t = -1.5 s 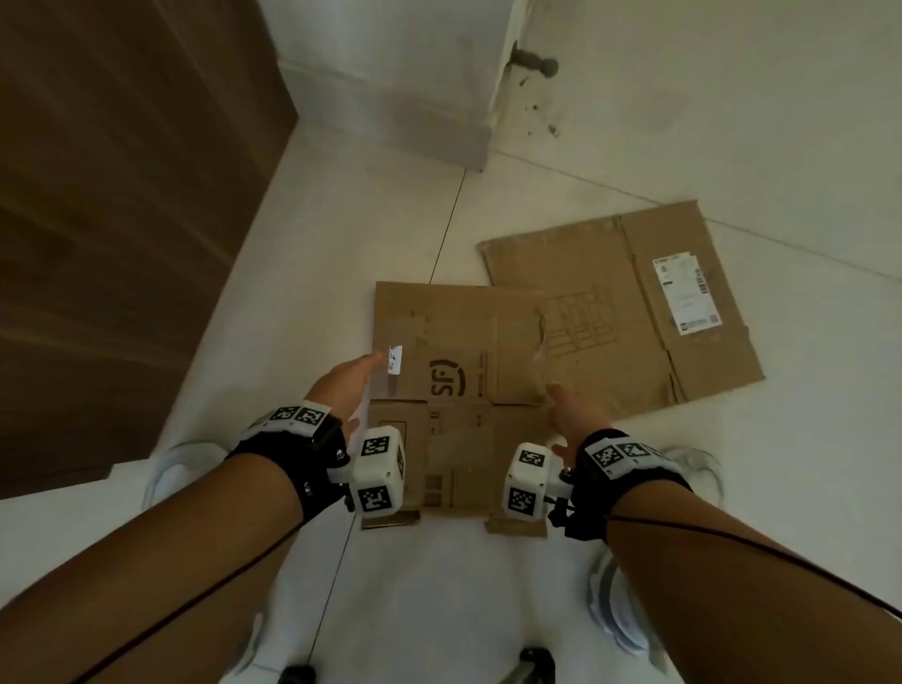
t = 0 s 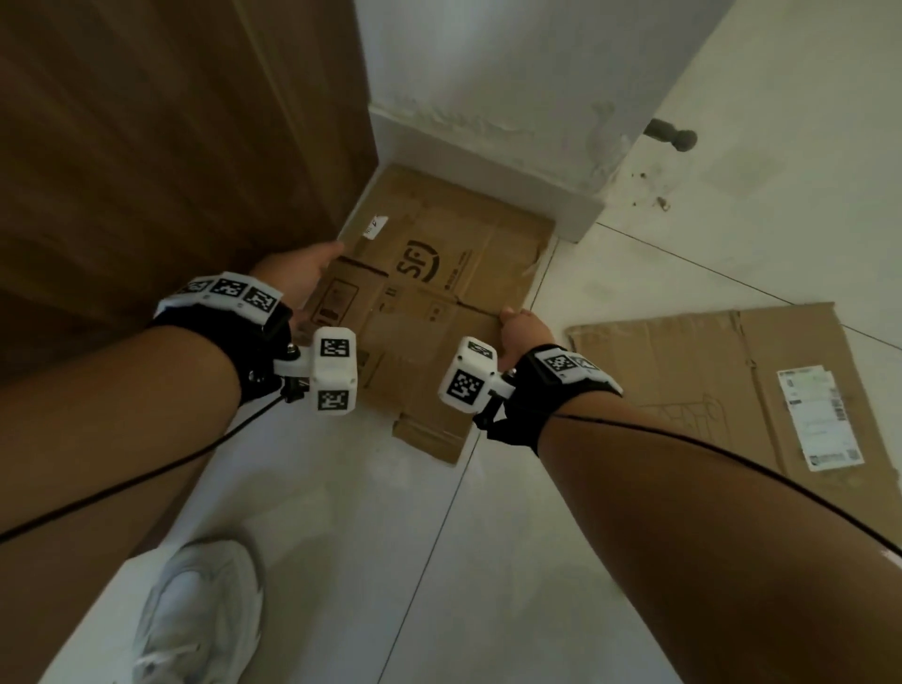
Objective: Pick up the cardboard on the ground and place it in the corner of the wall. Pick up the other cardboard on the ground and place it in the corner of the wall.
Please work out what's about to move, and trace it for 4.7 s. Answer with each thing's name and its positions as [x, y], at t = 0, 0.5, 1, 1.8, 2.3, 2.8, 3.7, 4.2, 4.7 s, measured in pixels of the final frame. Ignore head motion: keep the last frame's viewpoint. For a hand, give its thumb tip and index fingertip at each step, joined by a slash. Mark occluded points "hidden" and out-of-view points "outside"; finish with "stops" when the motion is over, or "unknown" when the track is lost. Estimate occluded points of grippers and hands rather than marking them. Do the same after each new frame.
flattened cardboard box with white shipping label: [733, 416] [733, 416] [733, 416] [735, 434] [706, 417] [636, 400] [432, 362] [425, 334] [429, 322]
left hand: [346, 238]/[342, 260] [370, 257]/[355, 272] [578, 319]/[576, 324] [607, 346]/[568, 316] [612, 378]/[595, 373] [530, 377]/[535, 360] [305, 465]/[294, 465] [324, 432]/[318, 435] [325, 433]/[327, 431]
right hand: [487, 331]/[532, 322] [513, 316]/[537, 319] [752, 497]/[770, 479] [734, 560]/[754, 527] [732, 512]/[700, 523] [760, 504]/[736, 508] [574, 361]/[595, 349] [544, 314]/[552, 294] [560, 299]/[558, 314]

